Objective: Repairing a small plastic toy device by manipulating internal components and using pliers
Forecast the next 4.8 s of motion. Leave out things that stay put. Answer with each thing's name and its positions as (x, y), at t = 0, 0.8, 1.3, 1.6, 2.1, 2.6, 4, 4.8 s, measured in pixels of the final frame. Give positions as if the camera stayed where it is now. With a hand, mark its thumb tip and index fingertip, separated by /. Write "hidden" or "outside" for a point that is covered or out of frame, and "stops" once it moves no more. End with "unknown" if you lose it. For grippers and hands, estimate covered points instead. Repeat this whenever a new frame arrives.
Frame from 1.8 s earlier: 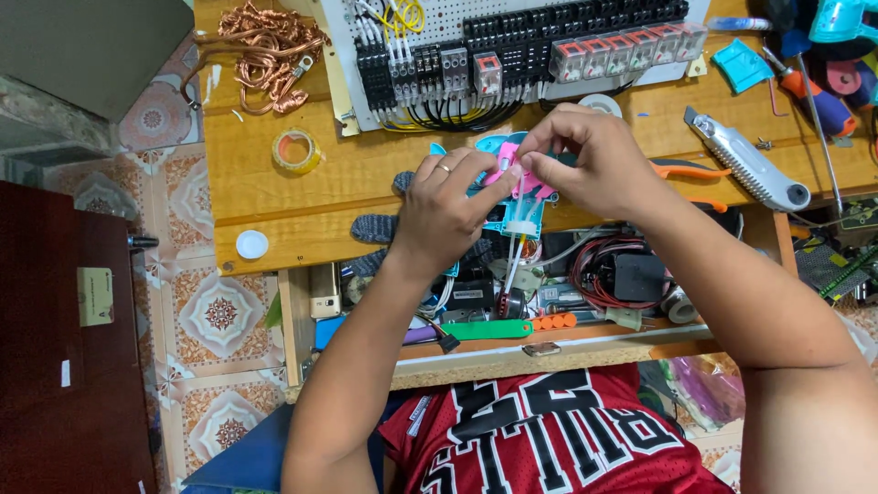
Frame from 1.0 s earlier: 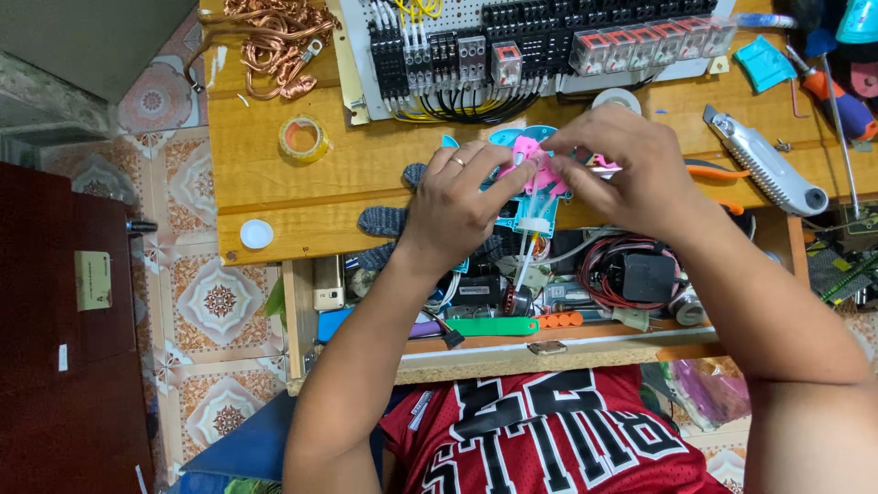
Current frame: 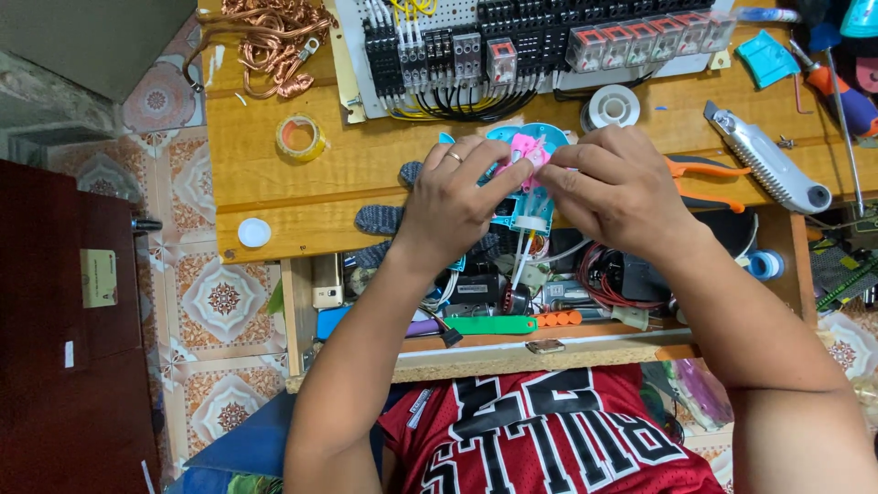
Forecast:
small pink plastic cap piece: (604, 159) (604, 159) (604, 159) (604, 159) (604, 159) (603, 161) (614, 137) (542, 160)
left hand: (515, 177)/(529, 161) (525, 182)/(542, 155) (526, 184)/(547, 157) (531, 186)/(548, 160) (516, 173)/(536, 169) (528, 181)/(546, 165) (519, 181)/(530, 152) (523, 184)/(519, 141)
right hand: (549, 175)/(544, 173) (556, 178)/(544, 174) (561, 180)/(551, 175) (569, 182)/(555, 176) (629, 139)/(628, 130) (612, 169)/(612, 155) (619, 136)/(607, 125) (541, 147)/(532, 146)

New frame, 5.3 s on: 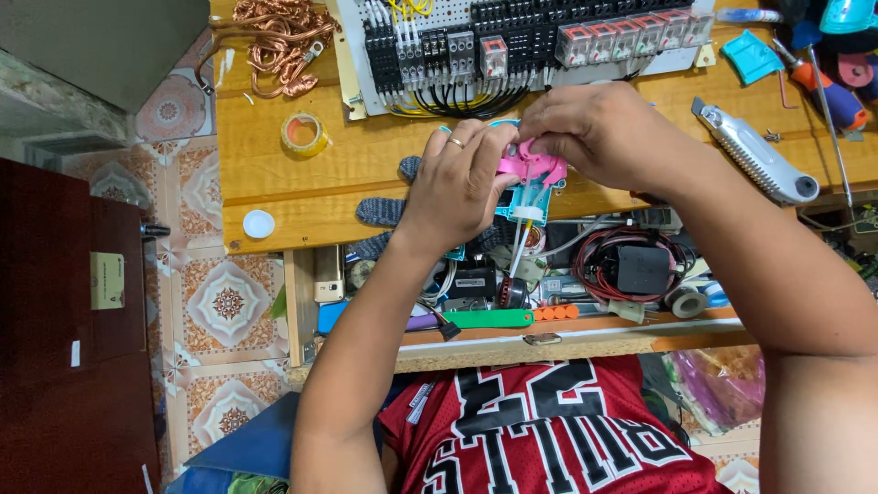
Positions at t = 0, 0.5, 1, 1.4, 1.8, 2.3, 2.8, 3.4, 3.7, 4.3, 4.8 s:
left hand: (518, 174)/(512, 133) (519, 174)/(511, 133) (517, 173)/(513, 132) (512, 172)/(518, 148) (519, 169)/(514, 155) (521, 166)/(513, 157) (521, 167)/(513, 157) (522, 172)/(510, 160) (522, 170)/(512, 163) (523, 170)/(513, 161) (507, 170)/(499, 154)
right hand: (533, 144)/(522, 138) (544, 145)/(520, 137) (544, 152)/(525, 137) (542, 157)/(526, 138) (539, 152)/(525, 141) (538, 156)/(529, 144) (537, 158)/(525, 146) (540, 151)/(548, 158) (537, 162)/(523, 149) (560, 131)/(567, 132) (583, 133)/(586, 130)

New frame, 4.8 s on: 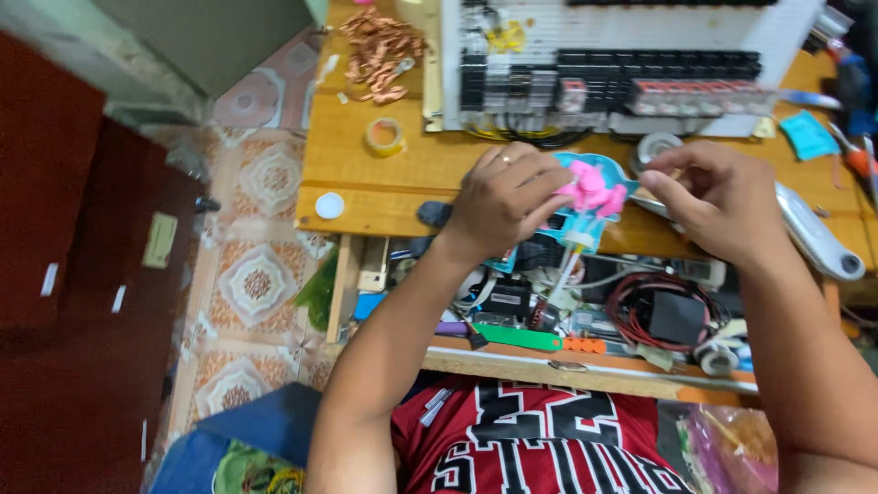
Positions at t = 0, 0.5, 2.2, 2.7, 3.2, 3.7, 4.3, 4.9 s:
left hand: (575, 194)/(570, 178) (528, 170)/(516, 154) (443, 233)/(440, 220) (442, 234)/(438, 219) (448, 246)/(444, 234) (479, 221)/(472, 198) (372, 2)/outside outside
right hand: (647, 176)/(649, 174) (672, 174)/(675, 166) outside unknown

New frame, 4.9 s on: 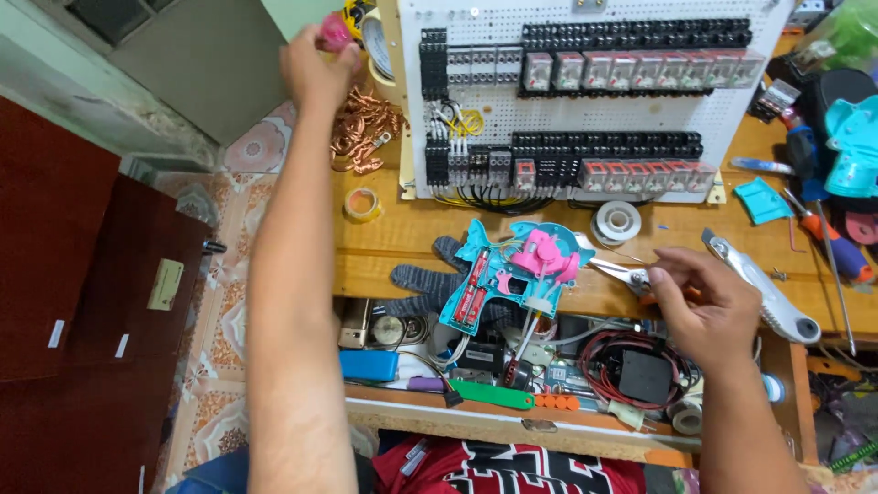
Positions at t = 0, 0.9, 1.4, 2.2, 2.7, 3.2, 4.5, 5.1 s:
turquoise toy bubble gun body: (513, 269) (513, 269) (513, 269) (518, 266) (505, 254) (488, 235) (467, 208) (505, 236)
small pink plastic cap piece: (546, 250) (546, 250) (546, 250) (546, 250) (539, 238) (513, 209) (489, 174) (540, 215)
translucent pink bottle: (336, 33) (586, 302) (605, 313) (612, 293) (612, 290) (602, 301) (509, 319) (532, 309)
left hand: (353, 47)/(339, 37) (598, 335)/(578, 305) (595, 337)/(576, 288) (493, 304)/(457, 239) (482, 296)/(453, 243) (474, 291)/(447, 250) (463, 265)/(416, 218) (496, 291)/(460, 242)
right hand: (657, 270)/(659, 254) (574, 344)/(588, 297) (585, 323)/(600, 291) (592, 308)/(616, 281) (590, 306)/(616, 279) (588, 315)/(610, 283) (507, 342)/(510, 306) (520, 328)/(528, 299)

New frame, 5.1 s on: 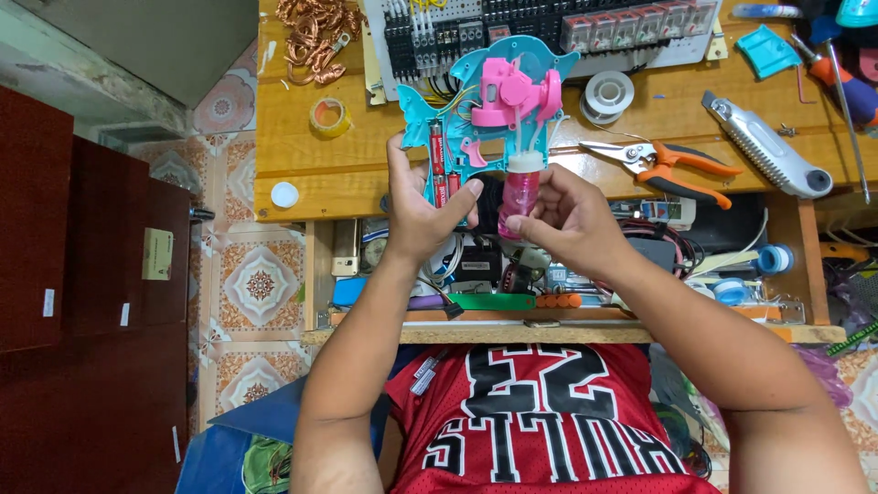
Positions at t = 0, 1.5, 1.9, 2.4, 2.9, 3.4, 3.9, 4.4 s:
small pink plastic cap piece: (516, 89) (528, 104) (526, 100) (526, 101) (522, 96) (521, 100) (505, 92) (513, 94)
translucent pink bottle: (519, 202) (531, 204) (532, 203) (534, 204) (531, 198) (533, 200) (524, 193) (529, 170)
left hand: (476, 183)/(432, 134) (483, 187)/(441, 139) (481, 182)/(443, 135) (477, 177)/(444, 136) (468, 167)/(457, 153) (474, 161)/(479, 189) (461, 161)/(463, 176) (463, 160)/(465, 169)
right hand: (508, 223)/(513, 193) (525, 202)/(520, 183) (526, 200)/(525, 183) (527, 197)/(521, 184) (530, 190)/(515, 183) (531, 183)/(517, 184) (538, 192)/(555, 150) (472, 231)/(471, 161)

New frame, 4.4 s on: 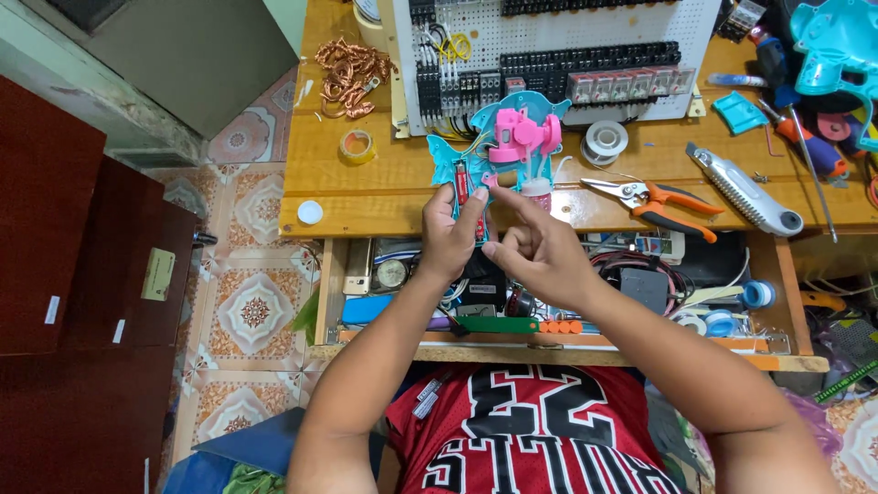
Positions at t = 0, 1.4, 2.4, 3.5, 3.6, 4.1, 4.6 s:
turquoise toy bubble gun body: (495, 155) (497, 157) (496, 157) (497, 158) (497, 158) (495, 157) (498, 176)
small pink plastic cap piece: (527, 133) (529, 135) (530, 136) (531, 138) (531, 138) (526, 135) (525, 161)
translucent pink bottle: (538, 200) (540, 203) (539, 206) (540, 209) (540, 208) (532, 224) (515, 256)
right hand: (489, 249)/(490, 187) (488, 257)/(505, 185) (487, 259)/(504, 185) (488, 265)/(501, 188) (491, 262)/(503, 186) (544, 230)/(573, 159) (592, 192)/(600, 162)

